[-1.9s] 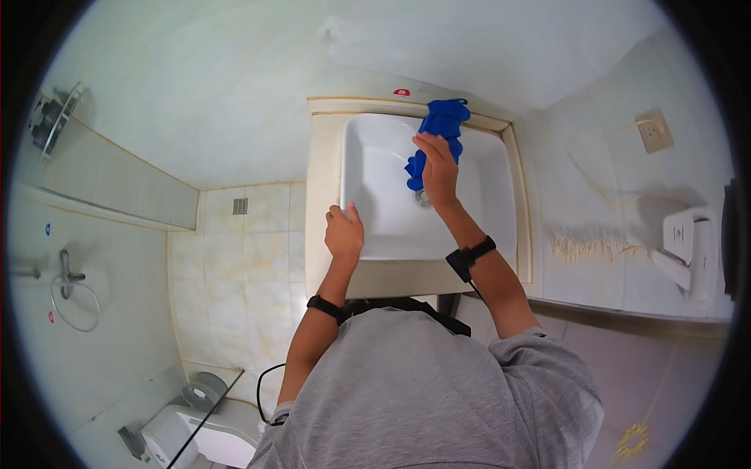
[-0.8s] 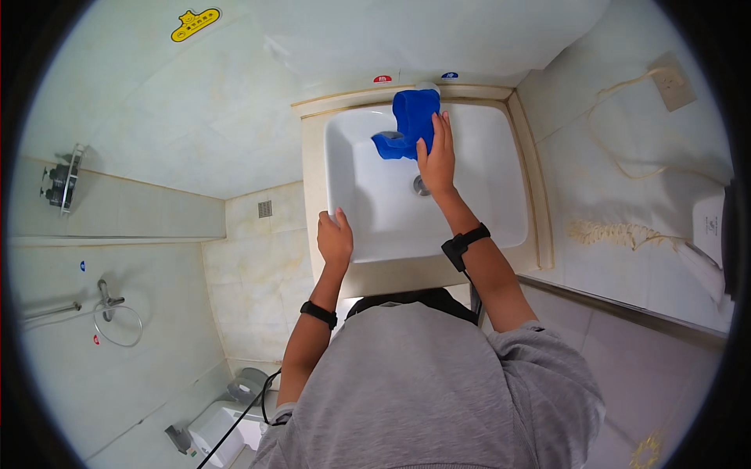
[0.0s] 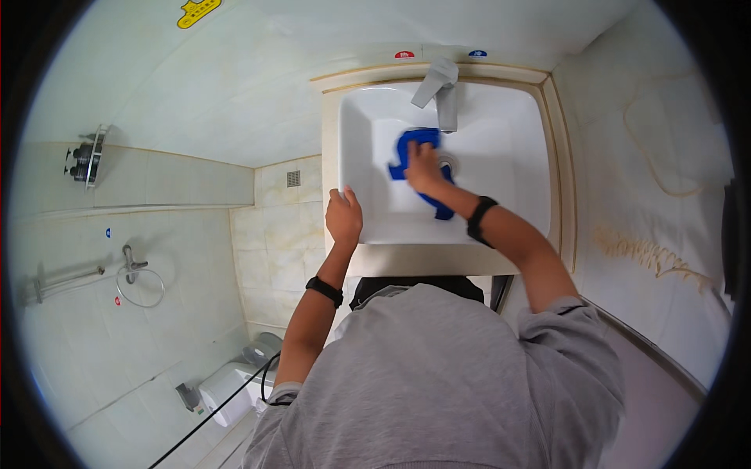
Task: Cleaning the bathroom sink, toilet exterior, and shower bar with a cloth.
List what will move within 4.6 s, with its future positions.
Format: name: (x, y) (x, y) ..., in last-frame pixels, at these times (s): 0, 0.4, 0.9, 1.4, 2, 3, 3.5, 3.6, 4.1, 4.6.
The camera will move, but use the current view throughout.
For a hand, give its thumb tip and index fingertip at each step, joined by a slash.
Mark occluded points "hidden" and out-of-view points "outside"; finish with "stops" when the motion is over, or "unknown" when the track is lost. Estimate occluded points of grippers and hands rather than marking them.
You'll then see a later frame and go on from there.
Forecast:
blue cleaning cloth: (418, 158) (416, 196) (477, 228) (505, 351) (678, 404) (681, 347) (672, 286) (687, 286) (560, 286) (485, 420)
left hand: (350, 188)/(343, 200) (356, 184)/(349, 191) (367, 199)/(354, 187) (475, 325)/(486, 311) unknown
right hand: (409, 172)/(416, 144) (440, 212)/(425, 196) (489, 229)/(494, 209) (515, 369)/(523, 367) (644, 449)/(646, 456) (676, 360)/(684, 358) (670, 310)/(686, 303) (685, 325)/(703, 319) (557, 303)/(564, 297) (497, 438)/(501, 429)

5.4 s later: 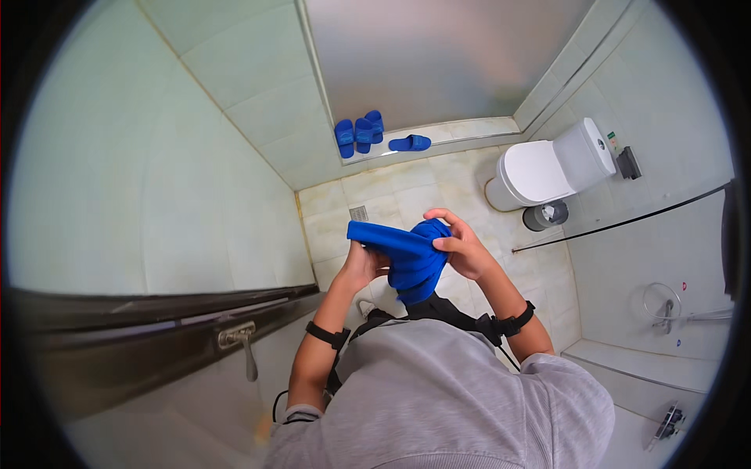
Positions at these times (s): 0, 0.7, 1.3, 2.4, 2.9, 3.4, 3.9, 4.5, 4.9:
blue cleaning cloth: (408, 256) (478, 164) (530, 122) (572, 143) (568, 155) (540, 170) (539, 168) (550, 178) (521, 181)
left hand: (360, 227)/(397, 244) (448, 186)/(445, 189) (516, 124)/(518, 127) (562, 117)/(556, 118) (560, 132)/(555, 137) (532, 150)/(527, 151) (529, 170)/(537, 164) (547, 179)/(552, 173) (514, 176)/(521, 175)
right hand: (437, 245)/(428, 216) (516, 154)/(510, 127) (548, 123)/(553, 114) (595, 177)/(593, 177) (575, 189)/(574, 186) (552, 197)/(551, 197) (537, 173)/(543, 172) (544, 186)/(553, 187) (516, 190)/(526, 190)

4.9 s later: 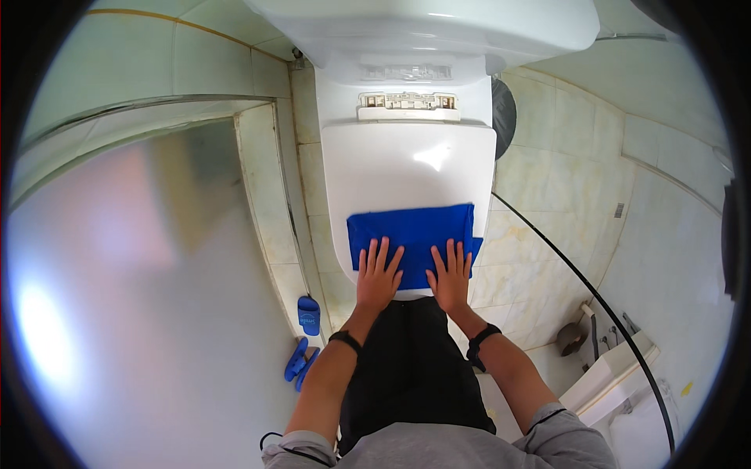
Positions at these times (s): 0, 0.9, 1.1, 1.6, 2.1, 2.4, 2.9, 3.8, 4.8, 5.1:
blue cleaning cloth: (413, 242) (379, 203) (393, 269) (423, 175) (415, 272) (407, 314) (433, 254) outside outside (479, 26)
left hand: (403, 270)/(401, 247) (363, 213)/(354, 199) (374, 289)/(372, 272) (400, 201)/(409, 172) (384, 287)/(384, 260) (394, 334)/(390, 291) (275, 279)/(278, 183) (408, 26)/outside (529, 47)/(575, 18) (484, 68)/(535, 64)
right hand: (430, 272)/(435, 247) (402, 239)/(394, 208) (428, 285)/(417, 269) (462, 200)/(460, 180) (442, 285)/(438, 275) (455, 309)/(448, 304) (576, 256)/(595, 249) (427, 5)/outside (527, 1)/outside (458, 22)/(470, 35)

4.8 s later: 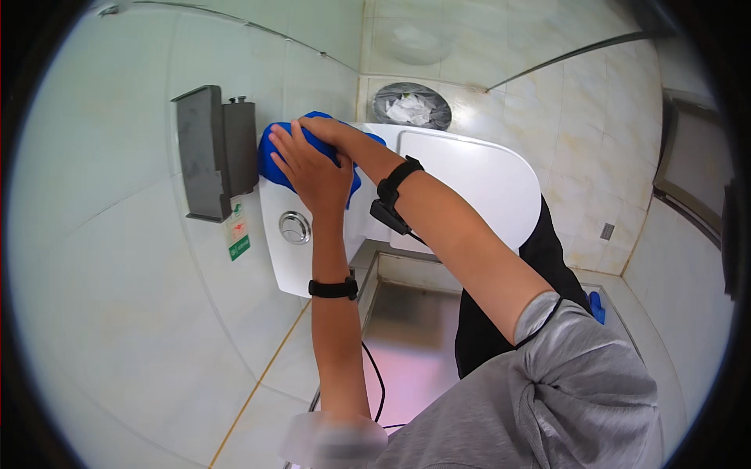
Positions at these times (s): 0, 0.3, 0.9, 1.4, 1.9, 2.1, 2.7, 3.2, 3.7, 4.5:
blue cleaning cloth: (307, 155) (334, 162) (351, 266) (354, 170) (378, 200) (378, 229) (378, 118) (411, 160) (406, 217) (522, 177)
left hand: (341, 148)/(302, 122) (362, 181)/(352, 150) (318, 275)/(309, 253) (312, 216)/(286, 199) (304, 222)/(281, 206) (313, 216)/(290, 201) stops
right hand: (302, 122)/(306, 128) (332, 163)/(342, 142) (346, 241)/(339, 238) (366, 132)/(355, 139) (382, 167)/(369, 165) (379, 189)/(354, 188) (378, 106)/(374, 95) (400, 176)/(400, 172) (402, 241)/(398, 235) (525, 184)/(515, 178)

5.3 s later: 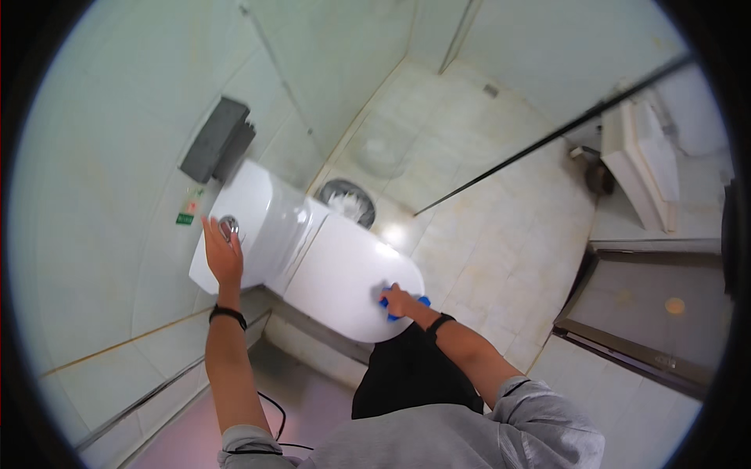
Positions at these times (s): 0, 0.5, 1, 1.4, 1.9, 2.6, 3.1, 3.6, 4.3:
blue cleaning cloth: (399, 303) (530, 345) (630, 307) (642, 254) (638, 125) (617, 10) outside hidden hidden
left hand: (232, 233)/(215, 218) (457, 350)/(460, 312) (614, 319)/(622, 309) (639, 235)/(645, 226) (628, 119)/(634, 112) (603, 7)/(606, 1) outside unknown
right hand: (391, 306)/(382, 299) (534, 368)/(528, 346) (628, 329)/(643, 310) (700, 306)/(707, 292) unknown

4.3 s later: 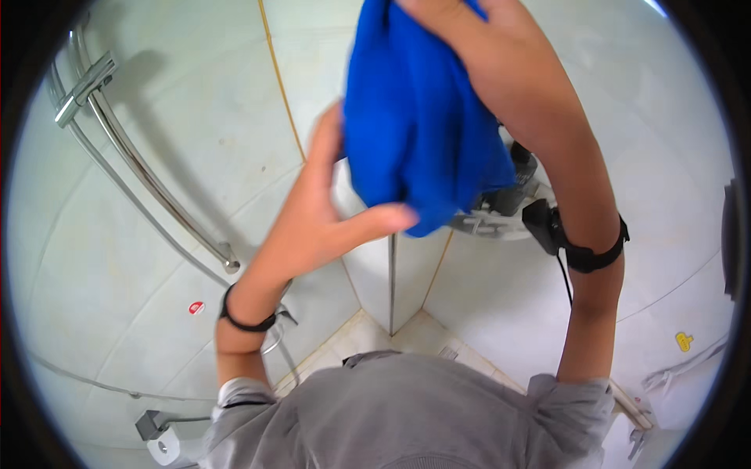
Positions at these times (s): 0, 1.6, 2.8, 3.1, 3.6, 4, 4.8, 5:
blue cleaning cloth: (417, 117) (338, 108) (406, 66) (410, 87) (376, 103) (356, 106) (356, 236) (360, 238)
left hand: (362, 166)/(340, 107) (328, 30)/outside (419, 19)/outside (418, 47)/(433, 1) (372, 44)/outside (339, 87)/(318, 43) (371, 236)/(332, 205) (386, 237)/(344, 211)
right hand: outside/(408, 6) (345, 50)/(374, 0) outside (465, 16)/(480, 16) outside (356, 86)/(405, 49) (368, 263)/(376, 247) (374, 267)/(390, 245)

